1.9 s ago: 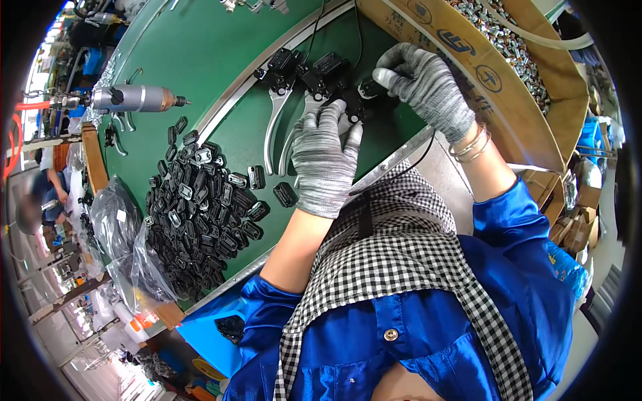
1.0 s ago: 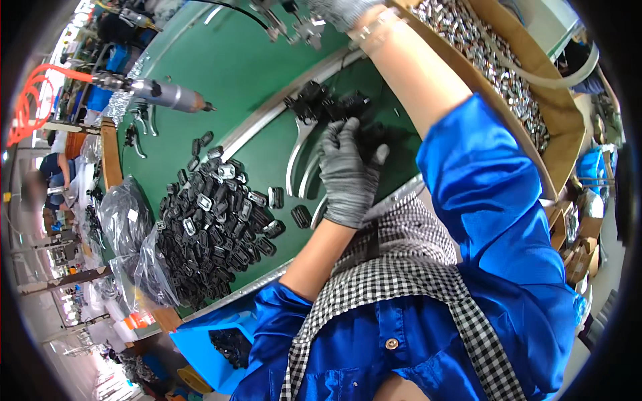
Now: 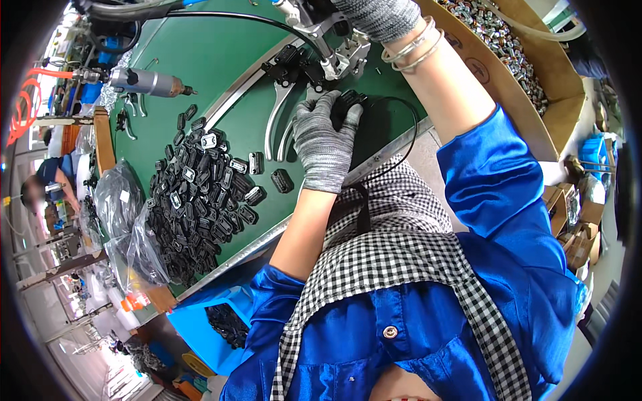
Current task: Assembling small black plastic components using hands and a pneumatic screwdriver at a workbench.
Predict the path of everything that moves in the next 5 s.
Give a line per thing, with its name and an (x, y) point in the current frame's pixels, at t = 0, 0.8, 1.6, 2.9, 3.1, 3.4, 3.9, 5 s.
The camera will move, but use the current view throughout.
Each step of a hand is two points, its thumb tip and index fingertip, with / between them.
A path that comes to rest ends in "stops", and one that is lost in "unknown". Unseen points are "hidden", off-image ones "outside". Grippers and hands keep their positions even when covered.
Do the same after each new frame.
yellow pneumatic screwdriver with screw feeder: (323, 22) hidden (317, 16) (318, 14) (316, 14) (312, 13) (305, 10) (323, 40)

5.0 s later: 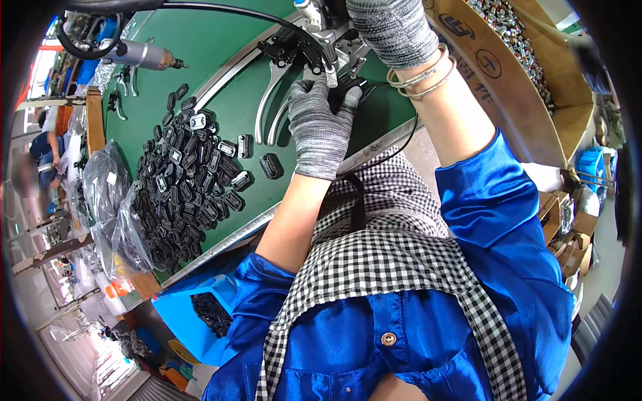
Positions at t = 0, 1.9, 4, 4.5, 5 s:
black brake lever assembly with silver handle: (343, 92) (340, 94) (363, 98) stops
black brake lever assembly with silver handle: (313, 62) (313, 62) (317, 76) stops
yellow pneumatic screwdriver with screw feeder: (333, 18) (311, 4) hidden (271, 15) (271, 4)
left hand: (353, 93)/(327, 79) (363, 93)/(316, 69) (339, 76)/(305, 57) (338, 76)/(308, 58) (343, 79)/(305, 59)

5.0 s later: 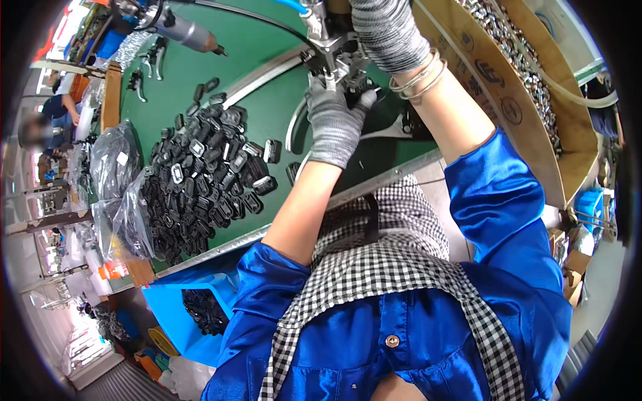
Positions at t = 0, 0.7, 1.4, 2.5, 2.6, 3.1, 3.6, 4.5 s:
black brake lever assembly with silver handle: (405, 124) (405, 124) (405, 124) (405, 124) (405, 124) (405, 124) (405, 124) (387, 107)
black brake lever assembly with silver handle: (353, 93) (366, 114) (366, 114) (366, 114) (366, 114) (366, 114) (366, 114) (366, 83)
black brake lever assembly with silver handle: (313, 60) (337, 67) (340, 69) (340, 65) (339, 65) (337, 66) (330, 73) (323, 61)
yellow pneumatic screwdriver with screw feeder: (338, 20) outside outside outside outside outside outside outside
left hand: (373, 99)/(340, 74) (350, 69)/(327, 57) (351, 72)/(329, 57) (352, 73)/(326, 53) (352, 74)/(327, 55) (355, 74)/(327, 53) (336, 125)/(296, 79) (326, 135)/(321, 123)
right hand: outside outside outside outside outside outside (425, 19)/(431, 6) (391, 107)/(396, 90)

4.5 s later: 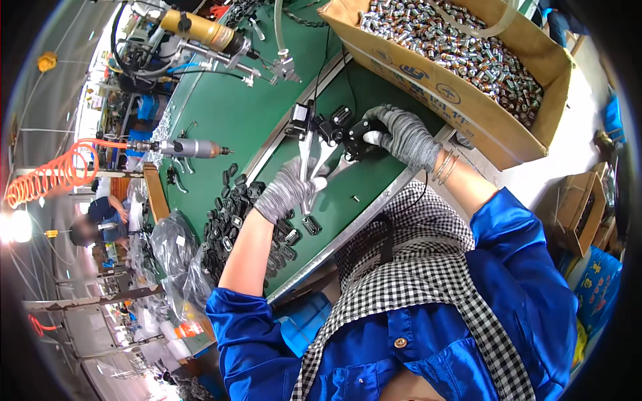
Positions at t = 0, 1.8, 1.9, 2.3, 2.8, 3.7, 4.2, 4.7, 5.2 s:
black brake lever assembly with silver handle: (359, 142) (336, 143) (323, 151) (317, 158) (325, 160) (343, 165) (342, 169) (355, 144) (380, 154)
black brake lever assembly with silver handle: (331, 132) (308, 177) (290, 186) (275, 193) (286, 194) (310, 200) (303, 206) (327, 182) (349, 185)
black brake lever assembly with silver handle: (300, 124) (265, 199) (254, 207) (241, 201) (247, 204) (263, 214) (264, 223) (284, 199) (297, 191)
silver bolt with copper washers: hidden hidden hidden (321, 111) (332, 113) (367, 126) (364, 128) (372, 106) hidden
silver bolt with copper washers: hidden hidden hidden hidden hidden hidden hidden (271, 106) (290, 158)
left hand: (326, 183)/(321, 174) (335, 195)/(324, 192) (330, 198)/(323, 198) (338, 200)/(338, 198) (341, 201)/(344, 209) (345, 210)/(345, 203) (344, 210)/(345, 207) (347, 208)/(345, 196) (350, 220)/(347, 204)
right hand: (369, 138)/(369, 120) (436, 18)/(431, 14) (395, 23)/(385, 17) (331, 118)/(316, 102) (345, 123)/(337, 100) (357, 94)/(384, 102) (386, 16)/(386, 16) (276, 95)/(262, 79) (305, 160)/(282, 149)

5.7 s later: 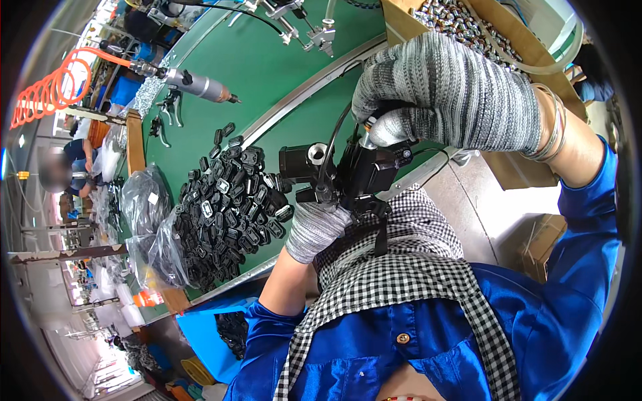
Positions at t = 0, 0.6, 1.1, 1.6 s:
black brake lever assembly with silver handle: (399, 157) (373, 167) (378, 146) (359, 142)
black brake lever assembly with silver handle: (369, 175) (344, 178) (347, 163) (326, 158)
black brake lever assembly with silver handle: (306, 167) (301, 170) (299, 150) (285, 153)
silver bolt with copper washers: hidden hidden (408, 128) (384, 122)
silver bolt with copper washers: (369, 127) (352, 124) (345, 123) (323, 125)
left hand: (348, 211)/(345, 192) (336, 203)/(343, 184) (335, 187)/(342, 168) (325, 187)/(322, 167)
right hand: (379, 135)/(370, 110) (393, 127)/(395, 115) (414, 26)/(418, 27) (425, 25)/(426, 25)

